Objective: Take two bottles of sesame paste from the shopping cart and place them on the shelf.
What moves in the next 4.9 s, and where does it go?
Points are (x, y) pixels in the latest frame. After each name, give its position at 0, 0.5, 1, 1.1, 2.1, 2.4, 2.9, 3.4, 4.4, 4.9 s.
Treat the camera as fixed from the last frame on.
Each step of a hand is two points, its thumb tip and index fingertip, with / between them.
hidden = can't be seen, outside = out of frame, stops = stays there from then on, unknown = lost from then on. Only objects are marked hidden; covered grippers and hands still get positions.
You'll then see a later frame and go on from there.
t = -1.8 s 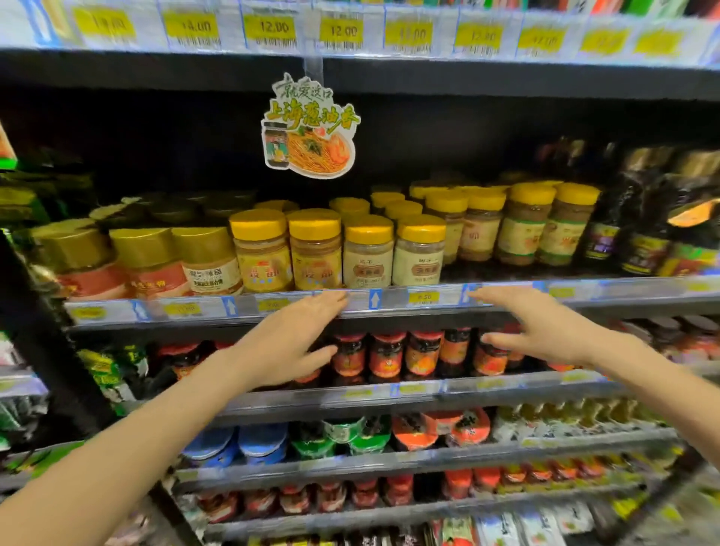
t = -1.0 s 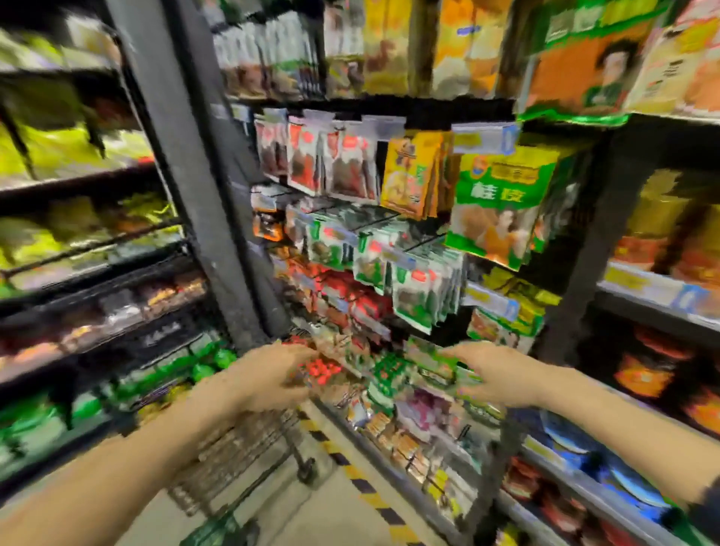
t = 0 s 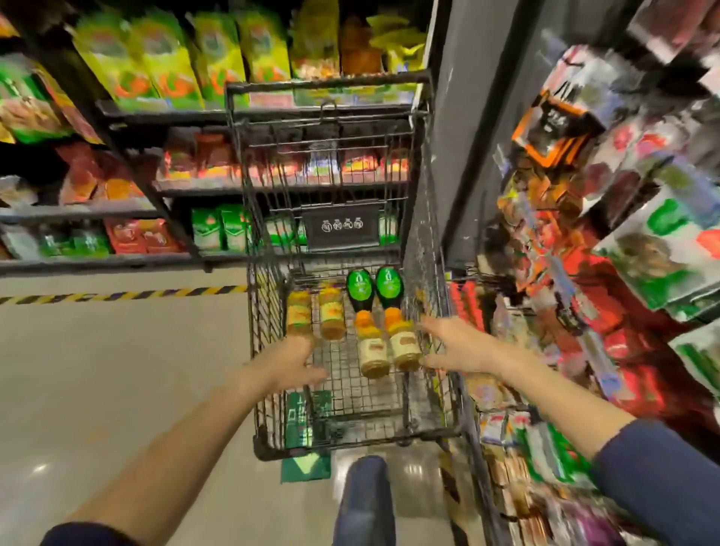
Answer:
sesame paste jar with cream label: (372, 352) (372, 352) (374, 350) (374, 348) (343, 304) (343, 302) (340, 281) (432, 222) hidden hidden
sesame paste jar with cream label: (404, 344) (404, 344) (404, 344) (404, 344) (394, 341) (389, 340) (380, 309) (489, 246) hidden hidden
left hand: (331, 368)/(314, 356) (365, 355)/(346, 354) (386, 345)/(376, 369) (375, 345)/(377, 352) (347, 296)/(342, 314) (349, 299)/(347, 308) (345, 276)/(339, 290) (425, 237)/(427, 232) unknown
right hand: (420, 358)/(416, 326) (391, 336)/(396, 317) (389, 348)/(393, 339) (391, 351)/(393, 337) (387, 355)/(397, 349) (378, 356)/(385, 346) (370, 321)/(381, 314) (463, 274)/(484, 251) unknown

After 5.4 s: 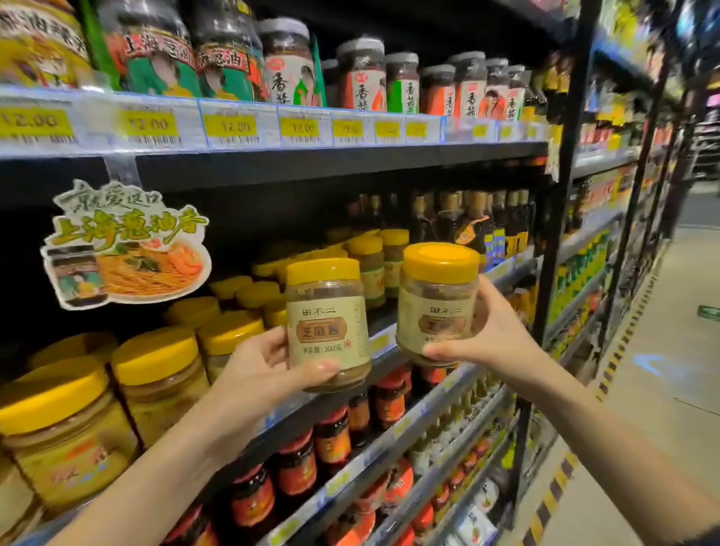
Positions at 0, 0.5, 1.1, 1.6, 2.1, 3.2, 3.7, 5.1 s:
sesame paste jar with cream label: (326, 323) (322, 317) (317, 348) (332, 336) (359, 304) (397, 273) (378, 296) hidden
sesame paste jar with cream label: (436, 303) (371, 279) (338, 310) (333, 316) (339, 314) stops
left hand: (341, 374)/(326, 321) (367, 340)/(315, 320) (363, 376)/(311, 349) (379, 359)/(327, 339) (396, 334)/(354, 307) (402, 398)/(365, 339) (404, 397)/(371, 333) outside
right hand: (423, 354)/(438, 280) (377, 313)/(371, 262) (353, 343)/(337, 319) (347, 350)/(329, 326) (406, 250)/(359, 220) (403, 273)/(367, 237) (381, 302)/(352, 266) outside

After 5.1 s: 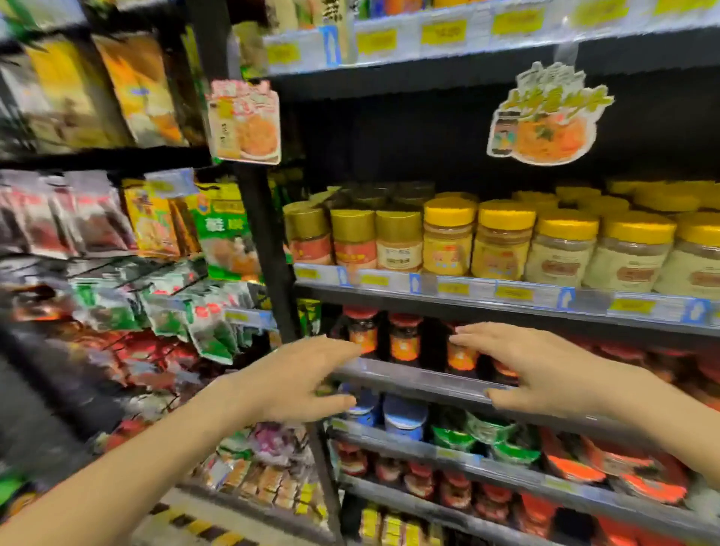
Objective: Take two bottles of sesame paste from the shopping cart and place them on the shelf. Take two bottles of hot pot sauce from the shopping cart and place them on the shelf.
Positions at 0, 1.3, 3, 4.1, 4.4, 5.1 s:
left hand: (362, 394)/(374, 341) outside outside outside outside outside
right hand: (477, 388)/(440, 329) outside outside outside outside (3, 249)/(28, 213)

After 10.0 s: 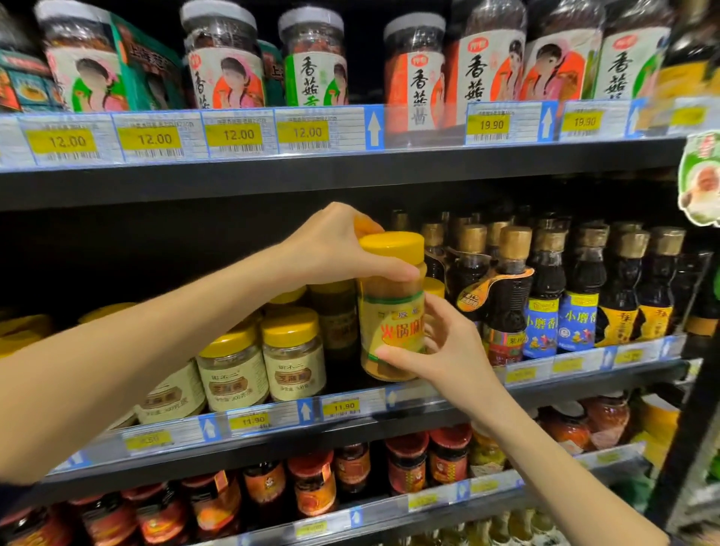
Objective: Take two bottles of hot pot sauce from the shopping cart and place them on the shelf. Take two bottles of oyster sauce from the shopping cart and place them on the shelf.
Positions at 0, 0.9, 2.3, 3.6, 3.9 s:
hot pot sauce jar with yellow-green label: (391, 306) (362, 329) (357, 337) hidden hidden
left hand: (421, 267)/(395, 243) (383, 308)/(366, 270) (365, 324)/(353, 268) unknown
right hand: (377, 353)/(401, 291) (419, 434)/(415, 377) (430, 448)/(419, 383) outside unknown

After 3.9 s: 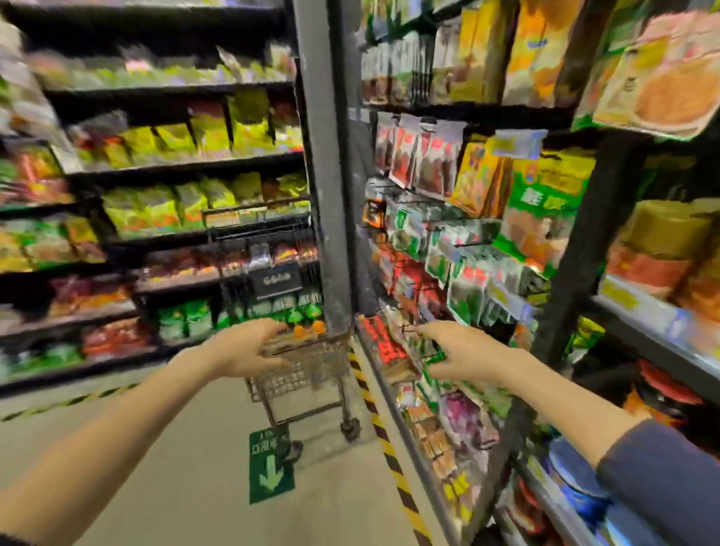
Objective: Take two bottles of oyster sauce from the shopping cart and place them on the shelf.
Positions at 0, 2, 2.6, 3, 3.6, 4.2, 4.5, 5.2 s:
oyster sauce squeeze bottle with green label: (296, 320) (296, 320) (293, 310) (286, 311) (283, 304) (276, 268) (271, 239) (295, 178)
oyster sauce squeeze bottle with green label: (314, 315) (314, 315) (313, 315) (321, 330) (311, 325) (308, 282) (315, 250) (358, 185)
left hand: (296, 360)/(291, 320) (298, 319)/(287, 327) (303, 311)/(300, 314) (295, 312)/(290, 313) (292, 303)/(286, 311) (282, 267)/(269, 273) (275, 245)/(262, 247) (294, 199)/(292, 188)
right hand: (423, 368)/(413, 321) (302, 305)/(300, 305) (302, 308)/(307, 308) (308, 320)/(322, 320) (299, 311)/(306, 317) (295, 274)/(299, 270) (294, 248)/(303, 243) (299, 189)/(335, 176)

